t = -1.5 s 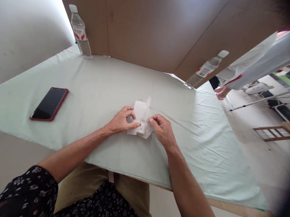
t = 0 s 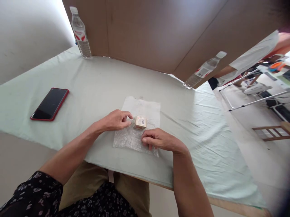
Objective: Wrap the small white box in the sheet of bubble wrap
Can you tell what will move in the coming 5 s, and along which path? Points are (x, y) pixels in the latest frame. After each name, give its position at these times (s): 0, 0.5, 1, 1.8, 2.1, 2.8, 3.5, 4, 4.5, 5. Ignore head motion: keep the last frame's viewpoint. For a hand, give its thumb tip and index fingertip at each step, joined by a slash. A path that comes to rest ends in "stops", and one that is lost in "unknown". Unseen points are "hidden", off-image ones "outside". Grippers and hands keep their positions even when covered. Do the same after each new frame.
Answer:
small white box: (141, 122) (148, 119) (174, 119) (172, 119) (152, 117) (140, 121) (140, 121) (140, 121) (139, 119) (138, 123)
sheet of bubble wrap: (138, 125) (137, 123) (137, 123) (137, 123) (137, 123) (137, 123) (137, 122) (138, 114) (137, 110) (141, 116)
left hand: (130, 122)/(132, 121) (132, 132)/(136, 114) (133, 131)/(136, 111) (128, 130)/(133, 109) (132, 132)/(135, 110) (130, 132)/(135, 112) (127, 120)/(130, 118) (137, 133)/(135, 123) (136, 120)/(134, 123) (134, 122)/(130, 124)
right hand: (143, 140)/(146, 146) (146, 123)/(147, 113) (163, 119)/(167, 107) (173, 125)/(175, 117) (151, 122)/(153, 113) (145, 126)/(146, 116) (145, 146)/(144, 145) (151, 129)/(149, 131) (144, 124)/(144, 118) (141, 123)/(145, 126)

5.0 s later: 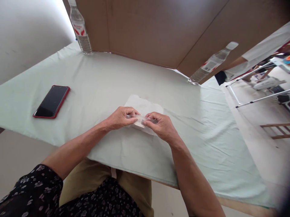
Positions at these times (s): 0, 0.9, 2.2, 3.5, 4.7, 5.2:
small white box: (140, 121) (141, 126) (136, 126) (143, 128) (143, 131) (144, 131)
sheet of bubble wrap: (143, 113) (143, 118) (140, 116) (152, 124) (143, 119) (144, 120)
left hand: (136, 120)/(132, 121) (139, 123)/(134, 123) (125, 118)/(123, 111) (138, 126)/(139, 125) (140, 132)/(142, 129) (142, 130)/(143, 122)
right hand: (144, 121)/(148, 123) (146, 125)/(149, 124) (137, 130)/(136, 126) (165, 140)/(170, 130) (145, 131)/(149, 116) (153, 132)/(150, 116)

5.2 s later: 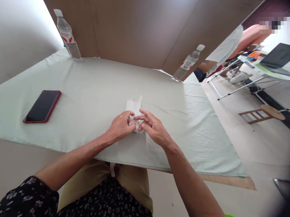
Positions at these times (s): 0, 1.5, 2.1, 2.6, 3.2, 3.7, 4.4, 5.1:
sheet of bubble wrap: (135, 115) (135, 116) (136, 115) (135, 128) (133, 121) stops
left hand: (133, 124)/(134, 117) (133, 124)/(138, 119) (132, 122)/(133, 117) (131, 125)/(132, 121) (134, 120)/(135, 116) (134, 120)/(133, 110) (132, 112)/(130, 117) (134, 120)/(132, 108)
right hand: (143, 124)/(139, 110) (134, 107)/(135, 108) (136, 108)/(137, 110) (135, 133)/(132, 127) (135, 115)/(134, 118) (134, 126)/(136, 113) (132, 127)/(131, 117) (133, 123)/(139, 106)

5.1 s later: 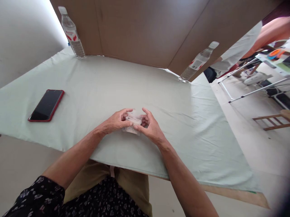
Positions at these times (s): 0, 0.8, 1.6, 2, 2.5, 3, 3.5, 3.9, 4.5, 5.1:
small white box: (133, 125) (133, 125) (132, 122) (133, 119) (133, 118) (133, 118) (129, 123) (130, 123) (132, 122) (134, 121)
sheet of bubble wrap: (133, 123) (132, 125) (132, 123) (133, 120) (133, 119) (133, 118) (131, 118) (131, 117) (136, 112) (133, 111)
left hand: (135, 123)/(134, 110) (133, 122)/(133, 109) (130, 116)/(131, 109) (128, 124)/(131, 105) (127, 123)/(128, 104) (128, 123)/(132, 106) (133, 120)/(130, 100) (129, 114)/(131, 111) (131, 117)/(128, 117) (116, 111)/(115, 113)
right hand: (134, 126)/(142, 108) (136, 110)/(136, 104) (138, 123)/(140, 107) (134, 126)/(136, 108) (139, 119)/(139, 113) (138, 114)/(135, 117) (144, 92)/(141, 94) (152, 89)/(150, 91) (147, 111)/(147, 115) (143, 112)/(143, 106)

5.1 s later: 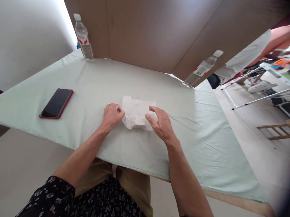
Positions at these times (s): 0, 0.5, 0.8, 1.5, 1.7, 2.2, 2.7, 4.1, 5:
small white box: (139, 122) (139, 122) (148, 118) (179, 124) (179, 124) (179, 124) (179, 124) (143, 119) (140, 120)
sheet of bubble wrap: (139, 113) (140, 122) (139, 121) (137, 123) (139, 122) stops
left hand: (121, 112)/(121, 114) (122, 111)/(121, 114) (122, 111)/(121, 113) (121, 110)/(120, 112) (125, 111)/(125, 109) (132, 135)/(137, 115) (133, 136)/(135, 113) (132, 131)/(133, 112) (128, 122)/(134, 116)
right hand: (149, 114)/(149, 109) (145, 128)/(143, 128) (149, 122)/(151, 112) (141, 137)/(142, 120) (142, 137)/(143, 119) (154, 129)/(153, 115) (156, 134)/(155, 123) (143, 123)/(141, 112) (143, 143)/(140, 140)

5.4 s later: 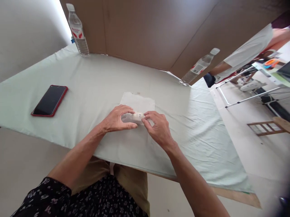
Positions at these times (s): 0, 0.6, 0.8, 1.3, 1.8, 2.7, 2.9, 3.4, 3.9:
small white box: (139, 117) (137, 122) (137, 123) (135, 124) (134, 124) hidden hidden (139, 125) (139, 127)
sheet of bubble wrap: (138, 108) (139, 113) (140, 114) (139, 112) (139, 114) (142, 115) (144, 113) (148, 119) (146, 120)
left hand: (136, 124)/(135, 115) (134, 119)/(133, 120) (134, 120)/(133, 121) (134, 120)/(133, 121) (123, 118)/(122, 114) (130, 119)/(128, 117) (134, 119)/(131, 117) (137, 125)/(138, 124) (136, 127)/(138, 124)
right hand: (145, 119)/(144, 121) (140, 121)/(142, 123) (141, 122)/(143, 124) (135, 129)/(134, 126) (137, 128)/(132, 123) (138, 127)/(133, 124) (140, 128)/(133, 123) (158, 131)/(160, 126) (148, 125)/(159, 116)

